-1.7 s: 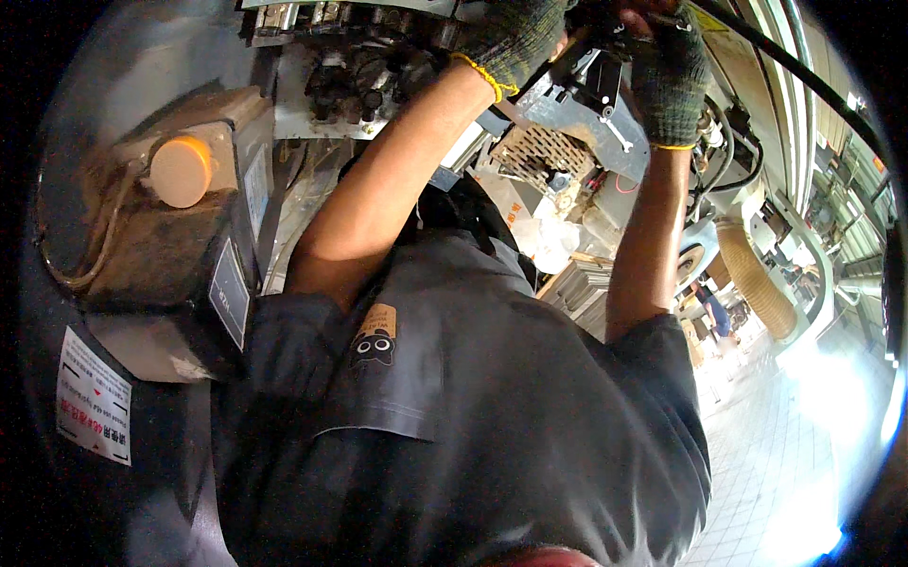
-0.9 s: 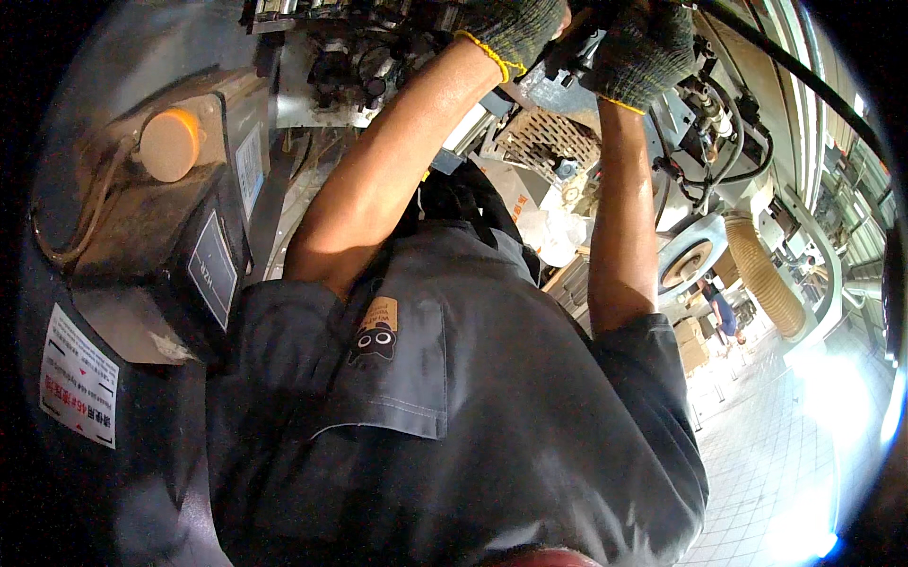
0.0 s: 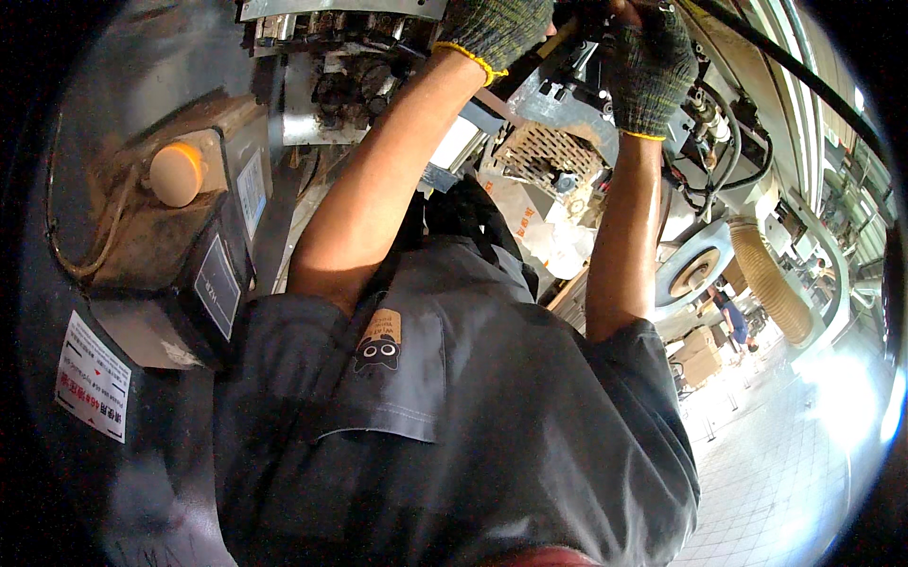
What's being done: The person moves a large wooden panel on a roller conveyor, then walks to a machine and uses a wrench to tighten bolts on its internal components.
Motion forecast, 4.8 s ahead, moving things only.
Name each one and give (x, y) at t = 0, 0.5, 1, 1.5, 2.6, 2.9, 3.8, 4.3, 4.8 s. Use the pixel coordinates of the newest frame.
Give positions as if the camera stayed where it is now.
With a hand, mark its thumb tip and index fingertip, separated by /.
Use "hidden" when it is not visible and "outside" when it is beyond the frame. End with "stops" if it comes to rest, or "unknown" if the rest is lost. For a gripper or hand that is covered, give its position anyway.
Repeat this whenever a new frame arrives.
small silver wrench: (655, 4) (643, 4) (637, 6) (631, 5) (640, 10) stops
right hand: (619, 9)/(618, 6) outside (610, 1)/outside (607, 1)/outside (614, 10)/outside (603, 4)/outside (593, 5)/outside stops

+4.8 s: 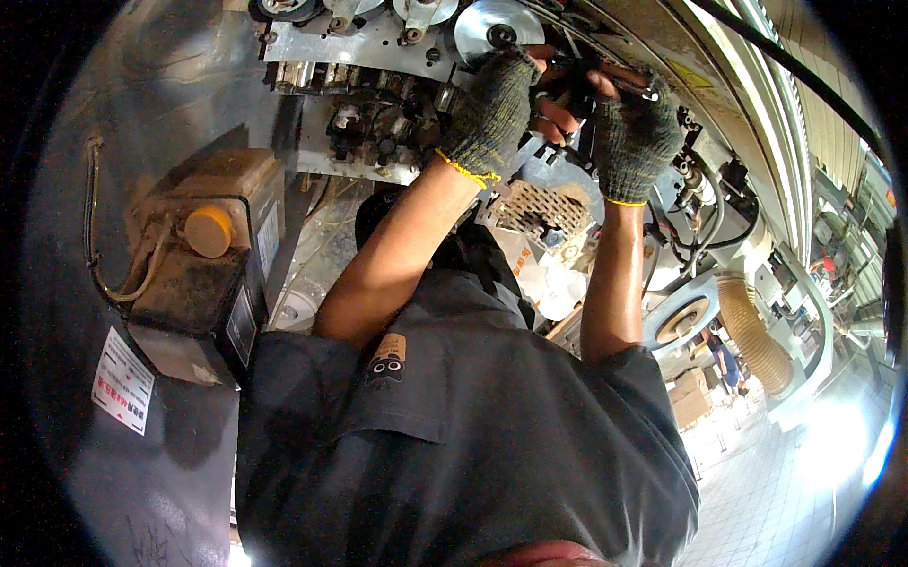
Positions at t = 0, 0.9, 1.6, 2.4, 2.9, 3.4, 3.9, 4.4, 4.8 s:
left hand: (533, 59)/(556, 56) (535, 63)/(542, 100) (533, 64)/(549, 83) (535, 67)/(562, 63) (546, 78)/(550, 108) (533, 35)/(552, 10) (538, 31)/(550, 14) (546, 84)/(537, 65) (536, 56)/(551, 84)
right hand: (591, 78)/(606, 69) (597, 80)/(621, 73) (595, 69)/(612, 61) (607, 81)/(614, 70) (610, 91)/(612, 75) (603, 73)/(612, 67) (611, 78)/(601, 66) (612, 77)/(608, 70) (603, 72)/(610, 65)

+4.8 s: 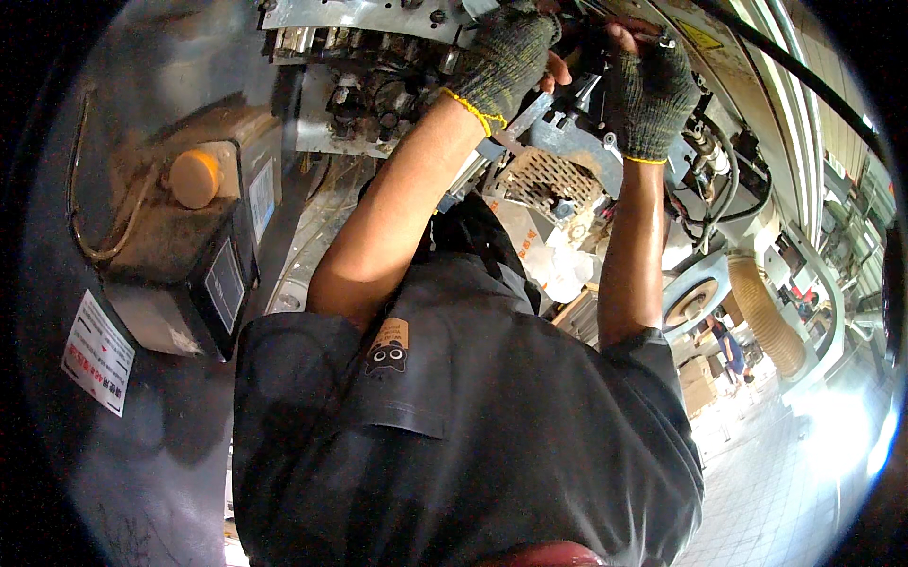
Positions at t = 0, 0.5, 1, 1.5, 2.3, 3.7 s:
small silver wrench: (653, 38) (652, 41) (653, 41) (640, 41) (609, 36) (670, 49)
left hand: (541, 17)/(558, 44) (546, 28)/(573, 29) (557, 37)/(566, 34) (564, 42)/(559, 39) (548, 51)/(550, 41) (551, 19)/(547, 42)
right hand: (611, 28)/(617, 23) (613, 30)/(607, 15) (603, 23)/(625, 26) (598, 28)/(619, 31) (583, 43)/(601, 27) (629, 52)/(621, 33)

